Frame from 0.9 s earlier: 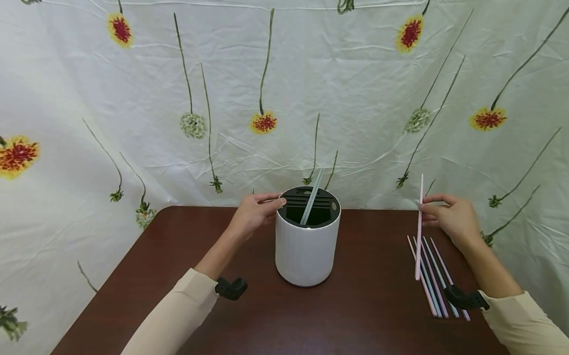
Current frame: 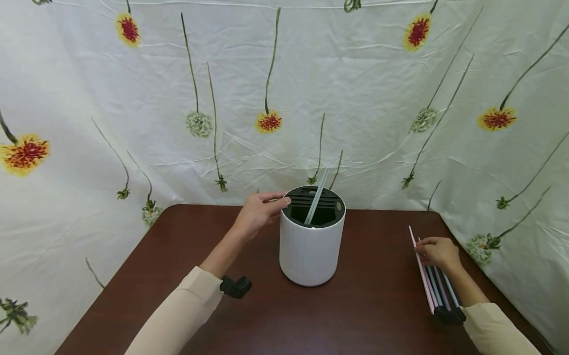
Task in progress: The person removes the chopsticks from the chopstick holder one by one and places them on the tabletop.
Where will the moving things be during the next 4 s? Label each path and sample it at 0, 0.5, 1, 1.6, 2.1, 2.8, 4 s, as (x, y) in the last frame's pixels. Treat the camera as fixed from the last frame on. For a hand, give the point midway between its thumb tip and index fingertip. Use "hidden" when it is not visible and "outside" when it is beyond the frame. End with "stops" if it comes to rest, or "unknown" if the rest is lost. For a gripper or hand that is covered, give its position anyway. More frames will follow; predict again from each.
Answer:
pale green chopstick: (317, 197) (317, 197) (317, 197) (317, 197) (318, 197) (320, 199) (418, 236)
right hand: (404, 247) (404, 251) (404, 243) (339, 189) (308, 198) (319, 180) (403, 211)

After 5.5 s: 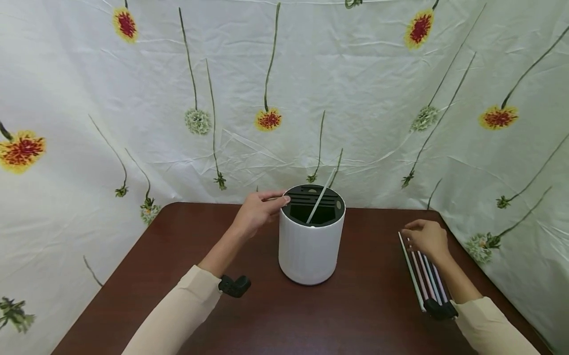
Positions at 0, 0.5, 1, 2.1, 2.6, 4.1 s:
pale green chopstick: (319, 197) (319, 197) (320, 198) (403, 179) (409, 235) (407, 270)
right hand: (390, 228) (325, 195) (307, 201) (394, 158) (395, 210) (389, 246)

